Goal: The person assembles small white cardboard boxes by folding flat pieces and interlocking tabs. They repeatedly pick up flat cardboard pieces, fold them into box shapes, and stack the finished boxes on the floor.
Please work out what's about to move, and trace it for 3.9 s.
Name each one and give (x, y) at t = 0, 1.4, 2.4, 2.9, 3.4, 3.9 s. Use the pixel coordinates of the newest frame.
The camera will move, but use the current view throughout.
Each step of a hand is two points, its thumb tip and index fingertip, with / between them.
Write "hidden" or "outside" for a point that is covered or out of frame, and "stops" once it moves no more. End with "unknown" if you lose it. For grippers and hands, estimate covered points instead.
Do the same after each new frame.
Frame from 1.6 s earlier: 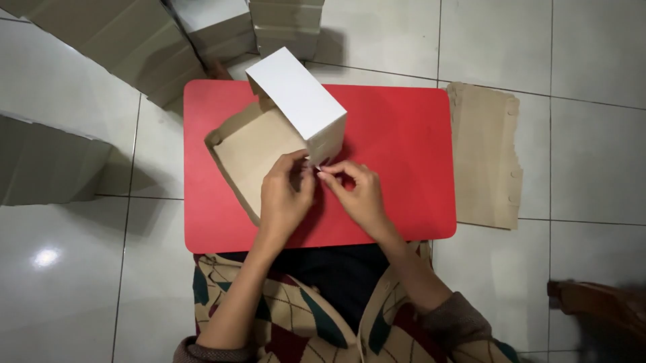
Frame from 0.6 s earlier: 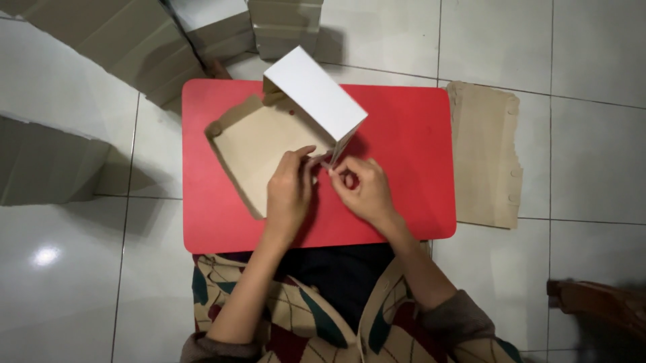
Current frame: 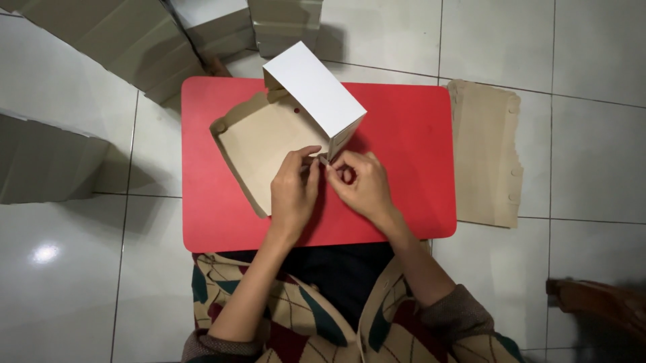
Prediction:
white cardboard box with lid: (291, 126) (281, 131) stops
left hand: (314, 165)/(318, 152) (309, 162)/(312, 155) (309, 163)/(312, 157) (309, 164)/(310, 156) (310, 166)/(311, 157) (307, 181)/(307, 154)
right hand: (329, 170)/(332, 170) (321, 170)/(324, 168) (325, 173)/(329, 170) (323, 172)/(327, 170) (318, 170)/(320, 165) (311, 169)/(331, 172)

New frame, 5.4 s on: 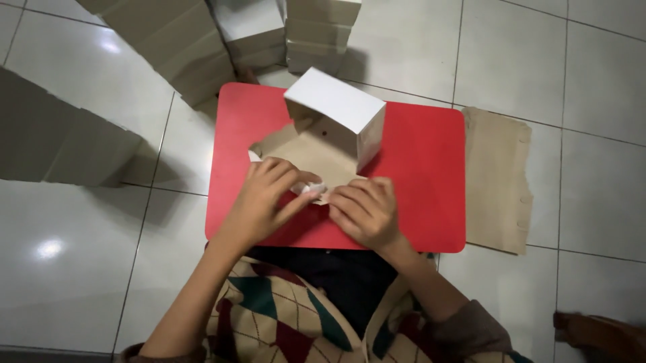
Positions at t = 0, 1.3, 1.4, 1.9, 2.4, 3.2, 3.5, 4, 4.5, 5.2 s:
white cardboard box with lid: (323, 139) (329, 151) (329, 151) (334, 154) (338, 197) (361, 183) (357, 151) (375, 144) (360, 143) (359, 134)
left hand: (315, 194)/(316, 180) (338, 212)/(342, 188) (337, 214)/(342, 189) (340, 217)/(341, 190) (306, 215)/(306, 181) (340, 206)/(336, 201) (349, 191)/(340, 184) (326, 150)/(321, 91) (314, 144)/(333, 132) (303, 111)/(319, 88)
right hand: (327, 204)/(326, 200) (350, 191)/(350, 191) (351, 192)/(349, 190) (352, 199)/(351, 192) (388, 182)/(380, 193) (437, 110)/(390, 120) (339, 233)/(399, 166) (425, 158)/(429, 128) (404, 161)/(398, 145) (419, 139)/(415, 117)

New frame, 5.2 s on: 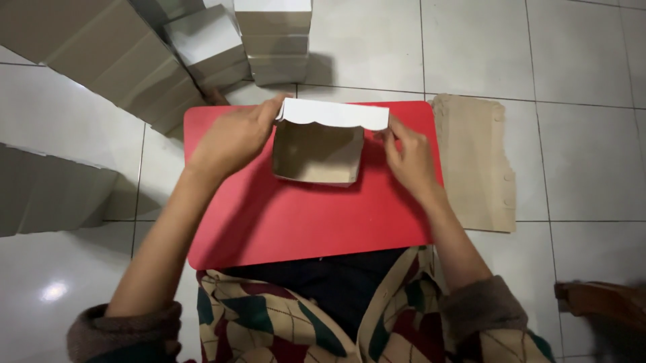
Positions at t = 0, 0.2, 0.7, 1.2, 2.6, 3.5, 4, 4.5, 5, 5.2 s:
white cardboard box with lid: (325, 139) (324, 133) (311, 147) (314, 155) (315, 154) (321, 150) (319, 148) (316, 149) (308, 143) (299, 46)
left hand: (265, 125)/(277, 101) (272, 117)/(278, 99) (256, 151)/(271, 127) (283, 203)/(282, 152) (329, 175)/(308, 152) (334, 190)/(319, 138) (332, 189)/(320, 137) (324, 170)/(318, 139) (293, 168)/(266, 140) (263, 73)/(243, 39)
right hand: (386, 135)/(378, 115) (383, 127)/(375, 117) (361, 156)/(353, 139) (344, 192)/(361, 146) (348, 158)/(353, 131) (353, 181)/(356, 176) (349, 182)/(352, 177) (342, 147)/(348, 122) (351, 139)/(346, 137) (351, 54)/(350, 35)

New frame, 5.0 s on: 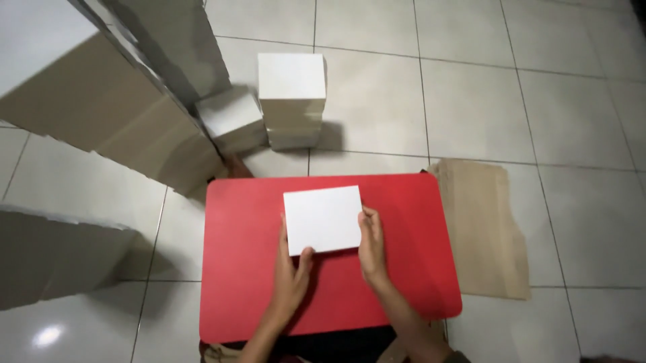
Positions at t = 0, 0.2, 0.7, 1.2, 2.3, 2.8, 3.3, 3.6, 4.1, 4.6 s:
white cardboard box with lid: (323, 219) (319, 140) (293, 47) (291, 68) stops
scalloped cardboard box blank, brown and white: (482, 228) (482, 228) (482, 228) (482, 228) (467, 218) (459, 218) (542, 203) (398, 195) (326, 215) (325, 220)
left hand: (309, 247)/(284, 216) (287, 166)/(272, 135) (260, 59)/(251, 43) (271, 80)/(259, 68) (465, 273)/(475, 253) (464, 290)/(456, 270) (540, 197)/(542, 192) (383, 246)/(384, 245) (306, 293)/(300, 272) (295, 306)/(251, 249)
right hand: (362, 215)/(357, 211) (365, 147)/(363, 129) (334, 56)/(332, 45) (342, 64)/(348, 58) (504, 267)/(524, 271) (520, 254)/(527, 261) (575, 229)/(574, 224) (466, 263)/(453, 255) (360, 278)/(365, 262) (373, 297)/(393, 233)

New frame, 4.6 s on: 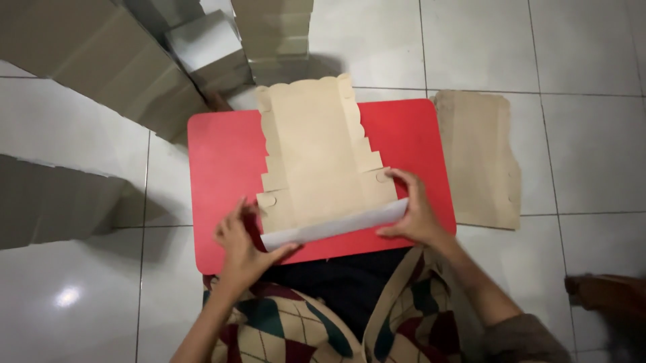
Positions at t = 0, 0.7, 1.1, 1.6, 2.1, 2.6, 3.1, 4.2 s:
scalloped cardboard box blank, brown and white: (321, 163) (329, 184) (321, 175) (321, 175) (320, 174) (323, 178) (322, 178) (337, 201)
left hand: (295, 252)/(243, 197) (287, 224)/(277, 212) (321, 170)/(309, 147) (333, 183)/(321, 153) (328, 181)/(318, 152) (317, 176)/(298, 139) (293, 161)/(287, 132) (377, 223)/(356, 201)
right hand: (375, 238)/(394, 172) (404, 200)/(411, 187) (340, 165)/(348, 134) (333, 175)/(324, 151) (336, 141)/(320, 120) (344, 153)/(336, 134) (349, 149)/(341, 133) (369, 202)/(376, 209)

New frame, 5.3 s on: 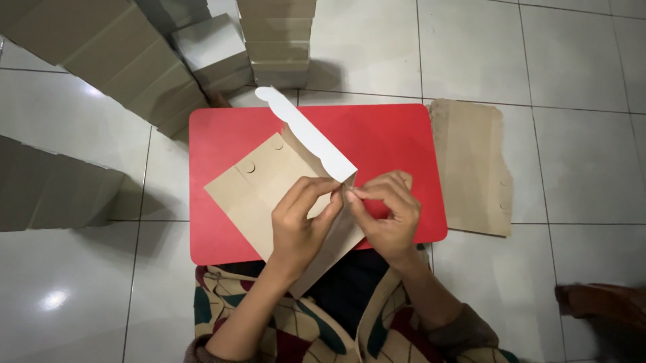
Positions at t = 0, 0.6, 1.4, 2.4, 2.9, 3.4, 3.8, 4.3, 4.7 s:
scalloped cardboard box blank, brown and white: (293, 192) (289, 192) (285, 182) (301, 166) (316, 175) (314, 173) (305, 172) (317, 177) (315, 189)
left hand: (339, 190)/(341, 184) (340, 191)/(341, 182) (337, 205)/(345, 183) (301, 227)/(294, 181) (313, 216)/(301, 219) (314, 226)/(318, 220) (320, 234)/(324, 228) (286, 249)/(282, 217) (300, 249)/(288, 238)
right hand: (345, 191)/(352, 195) (341, 188)/(347, 192) (367, 177)/(374, 157) (309, 206)/(320, 212) (327, 228)/(329, 232) (331, 221)/(334, 223) (326, 223)/(336, 192) (375, 177)/(368, 186) (388, 148)/(380, 175)

